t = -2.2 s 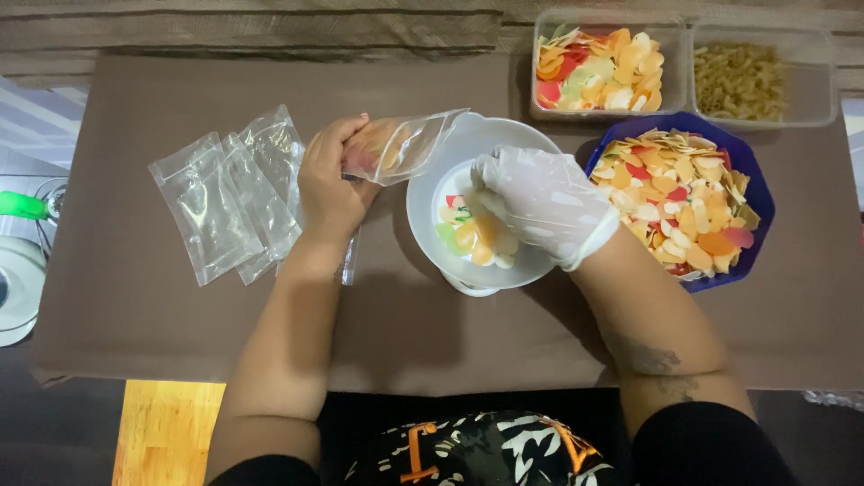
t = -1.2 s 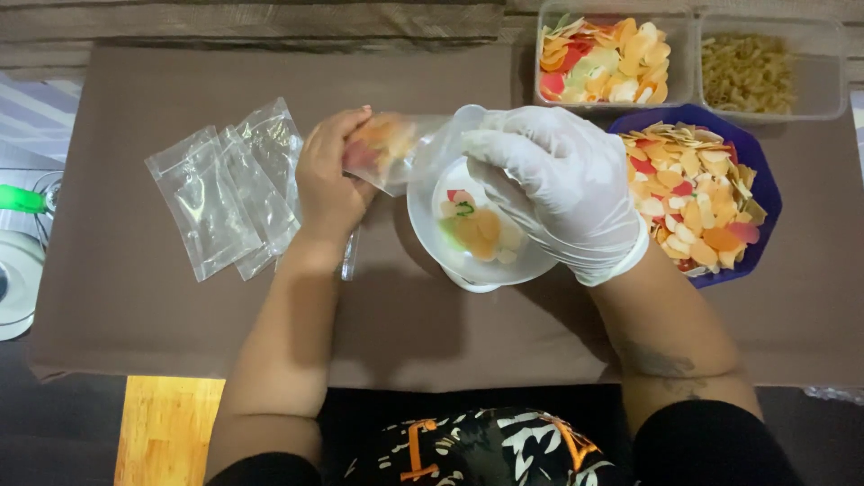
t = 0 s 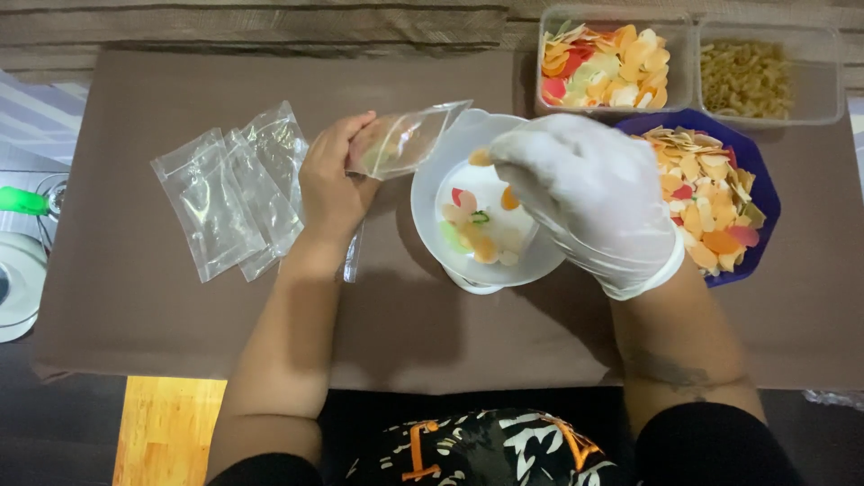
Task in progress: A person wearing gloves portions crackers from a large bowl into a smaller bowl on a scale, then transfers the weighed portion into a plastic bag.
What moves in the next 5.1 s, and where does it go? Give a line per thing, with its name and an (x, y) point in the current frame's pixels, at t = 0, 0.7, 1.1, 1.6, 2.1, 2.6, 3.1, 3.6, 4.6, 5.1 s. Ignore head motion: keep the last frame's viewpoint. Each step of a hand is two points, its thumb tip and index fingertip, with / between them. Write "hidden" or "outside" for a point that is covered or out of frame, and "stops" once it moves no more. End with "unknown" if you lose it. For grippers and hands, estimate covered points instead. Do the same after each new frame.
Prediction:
clear plastic zip bag with crackers: (402, 142) (369, 107) (384, 111) (396, 123) (399, 125) (403, 128) (409, 158) (401, 138) (370, 107) (415, 154)
right hand: (493, 173)/(492, 147) (482, 195)/(490, 176) (470, 196)/(485, 185) (494, 207)/(498, 179) (485, 228)/(483, 207) (485, 224)/(486, 213) (464, 134)/(521, 185) (514, 139)/(520, 140) (494, 189)/(503, 180) (498, 158)/(491, 152)

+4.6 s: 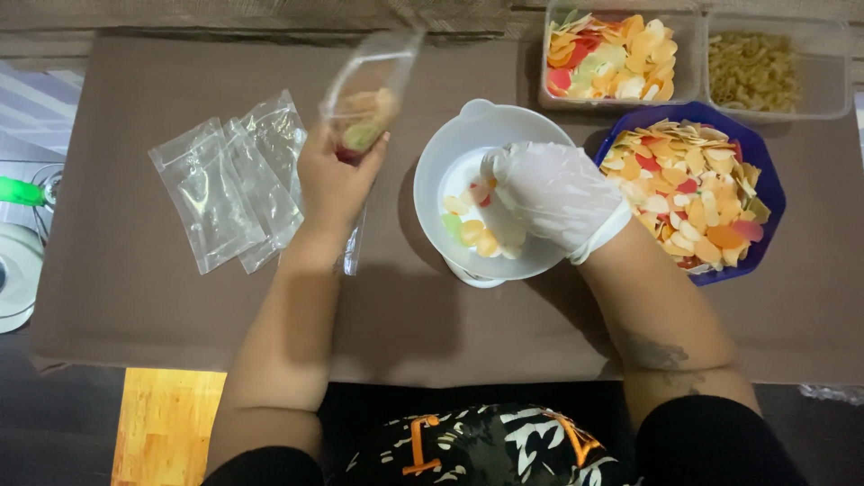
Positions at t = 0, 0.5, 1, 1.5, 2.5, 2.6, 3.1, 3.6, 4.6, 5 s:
clear plastic zip bag with crackers: (370, 97) (416, 145) (418, 156) (318, 86) (408, 125) (413, 135) (417, 149) (343, 93) (354, 89) (384, 99)
small bunch of orange crackers: hidden (480, 237) (480, 237) (477, 232) (495, 146) (505, 143) (470, 155) (358, 69) (362, 103) hidden
left hand: (393, 139)/(361, 119) (400, 150)/(384, 113) (410, 155)/(388, 116) (361, 129)/(321, 100) (396, 141)/(374, 112) (406, 150)/(375, 112) (412, 159)/(385, 117) (377, 131)/(348, 123) (381, 136)/(346, 127) (394, 142)/(354, 114)
right hand: (496, 181)/(505, 172) (503, 149)/(495, 143) (478, 137)/(460, 148) (491, 249)/(455, 215) (491, 151)/(494, 130) (517, 124)/(517, 116) (490, 123)/(470, 122) (506, 140)/(510, 104) (489, 209)/(502, 184) (502, 204)/(508, 184)

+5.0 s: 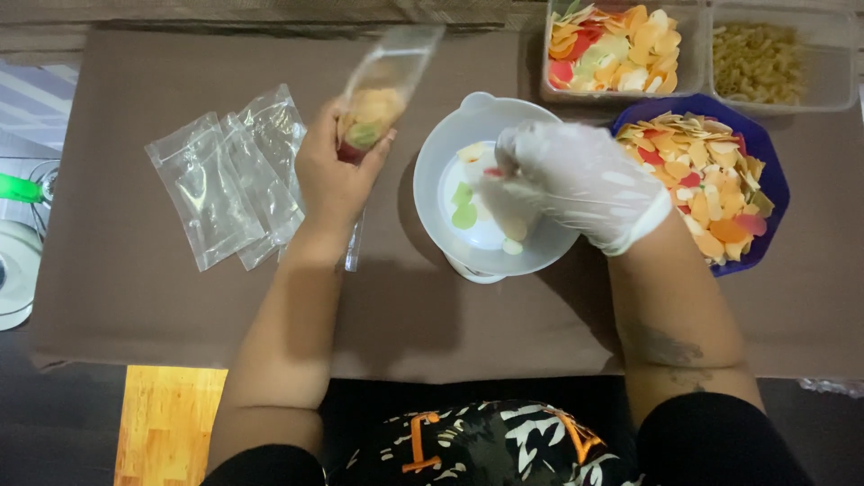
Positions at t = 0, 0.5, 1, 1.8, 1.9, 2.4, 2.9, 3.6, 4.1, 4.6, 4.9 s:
clear plastic zip bag with crackers: (382, 92) (418, 148) (420, 144) (329, 82) (335, 80) (340, 83) (376, 91) (414, 148) (314, 83) stops
left hand: (392, 135)/(351, 108) (413, 148)/(384, 108) (413, 150)/(385, 108) (366, 116)/(349, 105) (369, 118)/(344, 100) (372, 121)/(349, 111) (396, 129)/(361, 106) (414, 165)/(386, 113) (355, 113)/(328, 91) stops
right hand: (502, 199)/(508, 178) (511, 146)/(508, 144) (513, 143)/(504, 124) (467, 219)/(461, 172) (465, 230)/(456, 173) (467, 186)/(467, 203) (460, 207)/(468, 199) (486, 144)/(482, 139) (513, 225)/(538, 221) (477, 208)/(495, 226) (477, 185)/(495, 174)

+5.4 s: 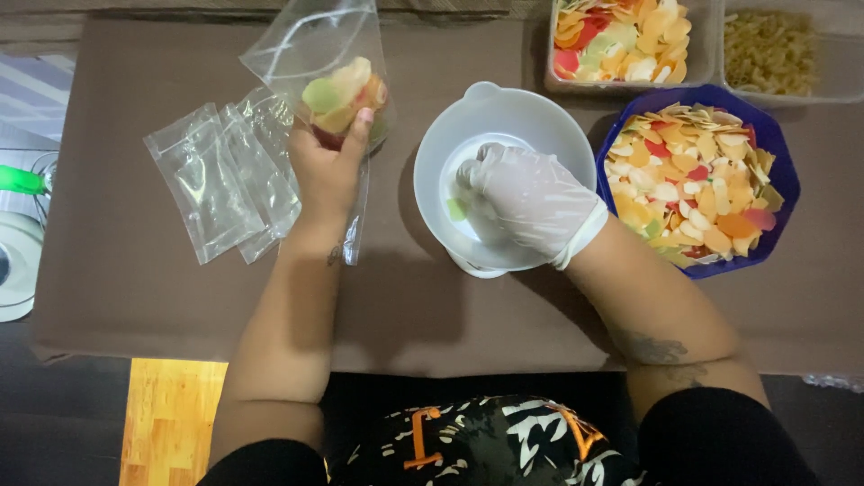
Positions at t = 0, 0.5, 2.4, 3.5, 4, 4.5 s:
clear plastic zip bag with crackers: (331, 73) (397, 98) (338, 76) (362, 75) stops
left hand: (366, 112)/(339, 91) (400, 131)/(370, 100) (374, 110)/(356, 93) (389, 120)/(360, 104) (389, 124)/(360, 109) (387, 119)/(366, 118)
right hand: (474, 211)/(484, 187) (468, 162)/(481, 167) (482, 181)/(491, 175) (463, 223)/(455, 209) (451, 192)/(464, 206) (470, 184)/(466, 189)

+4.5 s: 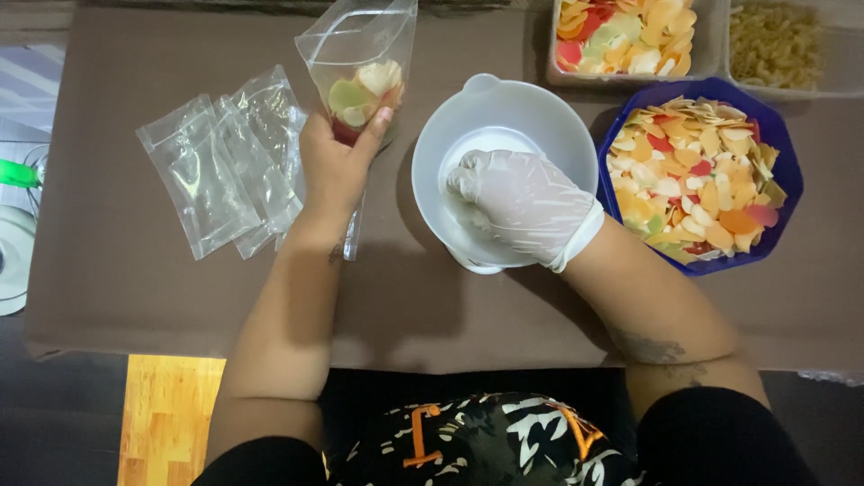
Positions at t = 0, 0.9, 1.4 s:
clear plastic zip bag with crackers: (360, 70) (417, 133) (351, 73)
left hand: (385, 114)/(364, 113) (413, 144)/(388, 95) (381, 119)/(367, 107)
right hand: (470, 181)/(465, 186) (490, 125)/(481, 130) (620, 101)/(626, 89)

